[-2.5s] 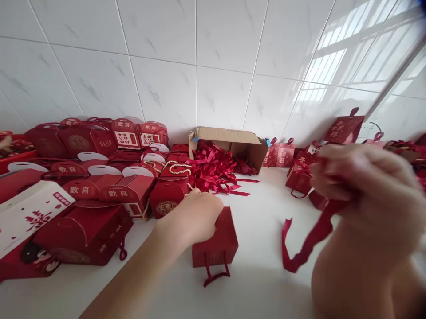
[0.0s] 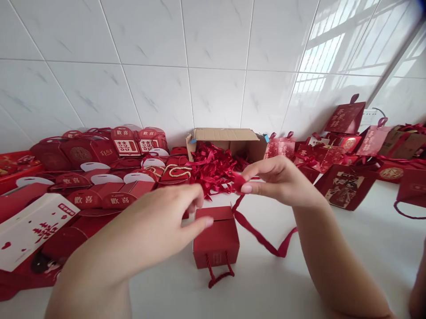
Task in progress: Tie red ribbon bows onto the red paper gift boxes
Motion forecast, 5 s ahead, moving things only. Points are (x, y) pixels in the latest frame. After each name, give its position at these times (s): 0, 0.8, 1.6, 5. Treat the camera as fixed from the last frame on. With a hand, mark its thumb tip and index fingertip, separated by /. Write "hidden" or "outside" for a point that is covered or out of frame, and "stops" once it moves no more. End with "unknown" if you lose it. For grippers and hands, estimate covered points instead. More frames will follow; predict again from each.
red paper gift box with cord handles: (216, 237) (215, 229) (219, 230) (224, 243)
red satin ribbon: (260, 237) (247, 229) (244, 223) (222, 217)
left hand: (207, 214)/(198, 215) (200, 203)/(193, 211) (203, 209)/(202, 208) (183, 269)/(185, 261)
right hand: (244, 193)/(242, 192) (219, 201)/(227, 206) (211, 203)/(213, 209) (263, 241)/(252, 246)

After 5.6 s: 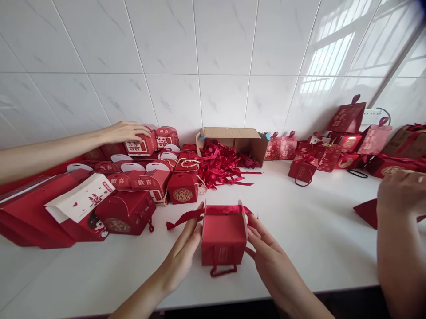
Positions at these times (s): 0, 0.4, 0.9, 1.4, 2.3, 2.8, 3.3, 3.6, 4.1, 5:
red paper gift box with cord handles: (224, 236) (220, 245) stops
red satin ribbon: (222, 210) (219, 220) (218, 216) (219, 217) (216, 221) (216, 223) (219, 223) (217, 225) (220, 193) (219, 208)
left hand: (200, 224)/(204, 206) (179, 217)/(191, 211) (177, 216)/(186, 217) (171, 213)/(172, 213) (196, 145)/(205, 145) (192, 141)/(205, 146) (185, 144)/(198, 146) (198, 150)/(208, 162) (222, 165)/(219, 180) (162, 227)/(164, 206)
right hand: (249, 224)/(246, 211) (260, 215)/(259, 215) (264, 215)/(267, 215) (266, 211)/(271, 207) (238, 152)/(238, 160) (249, 145)/(245, 160) (256, 138)/(251, 154) (243, 143)/(240, 153) (227, 160)/(212, 163) (279, 197)/(272, 201)

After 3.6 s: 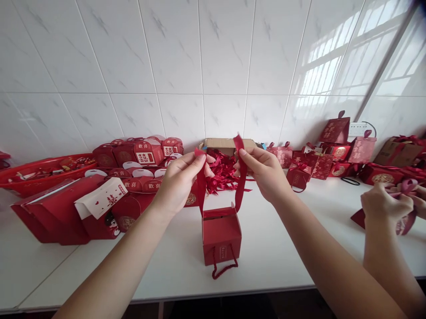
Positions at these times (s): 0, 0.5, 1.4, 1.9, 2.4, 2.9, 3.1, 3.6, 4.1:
red paper gift box with cord handles: (222, 237) (222, 237) (222, 237) (222, 237) (224, 239) (224, 237) (224, 240) (224, 239) (224, 246)
red satin ribbon: (219, 214) (221, 189) (220, 204) (221, 219) (222, 220) (222, 221) (223, 227) (222, 226) (223, 230)
left hand: (206, 155)/(213, 164) (223, 167)/(221, 179) (177, 214)/(177, 201) (157, 258)/(155, 239) (158, 265)/(156, 244) (154, 253)/(154, 242) unknown
right hand: (239, 150)/(237, 158) (227, 163)/(216, 165) (270, 195)/(266, 200) (281, 216)/(278, 225) (283, 216)/(280, 225) (289, 215)/(287, 225) (290, 219)/(288, 229) (269, 211)/(266, 207) (230, 225)/(245, 238)

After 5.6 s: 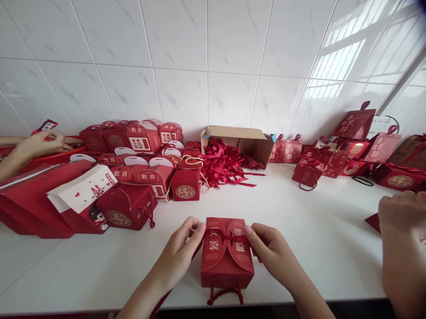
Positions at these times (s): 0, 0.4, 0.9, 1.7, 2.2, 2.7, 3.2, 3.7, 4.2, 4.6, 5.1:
red satin ribbon: (225, 237) (226, 240) (226, 242) (231, 246) (234, 251) (228, 242) (227, 240) (227, 244) (229, 245) (229, 244) (251, 232)
left hand: (205, 227)/(206, 238) (204, 234)/(204, 250) (197, 238)/(199, 254) (170, 168)/(214, 181) (180, 136)/(238, 143) (132, 206)/(144, 221) (214, 229)/(204, 237) (209, 226)/(199, 242) (216, 236)/(197, 247) (211, 236)/(205, 230) (244, 232)/(236, 222)
right hand: (243, 228)/(255, 249) (249, 236)/(260, 249) (251, 235)/(263, 253) (313, 185)/(280, 185) (294, 154)/(265, 146) (323, 197)/(317, 196) (245, 249)/(258, 267) (249, 251)/(259, 265) (253, 243)/(264, 255) (263, 247)/(272, 264) (265, 236)/(257, 240)

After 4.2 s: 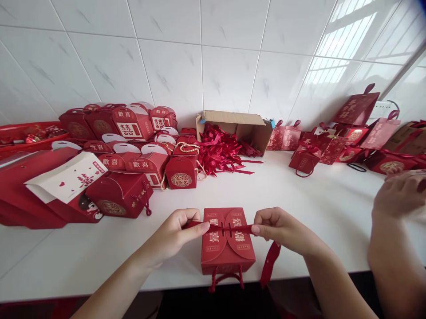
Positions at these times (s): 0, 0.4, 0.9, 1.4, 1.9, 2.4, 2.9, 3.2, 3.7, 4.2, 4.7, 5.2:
red satin ribbon: (226, 229) (226, 229) (250, 218) (237, 217) (227, 220) (222, 222) (221, 224) (224, 220) (221, 220) (219, 219) (219, 222) (219, 226)
left hand: (213, 222)/(193, 233) (208, 222)/(201, 216) (242, 218)/(234, 208) (226, 208)/(225, 195) (217, 213)/(213, 204) (206, 216)/(201, 222) (205, 212)/(200, 214) (234, 219)/(230, 217) (222, 203)/(215, 206) (206, 217)/(194, 234) (204, 222)/(187, 242) (242, 228)/(234, 253)
right hand: (250, 227)/(260, 238) (261, 232)/(268, 246) (264, 221)/(255, 225) (235, 226)/(228, 209) (230, 227)/(228, 228) (230, 225)/(227, 234) (231, 223)/(225, 234) (230, 224)/(224, 228) (230, 226)/(227, 232) (230, 229)/(220, 233) (231, 231)/(230, 234) (228, 232)/(225, 235)

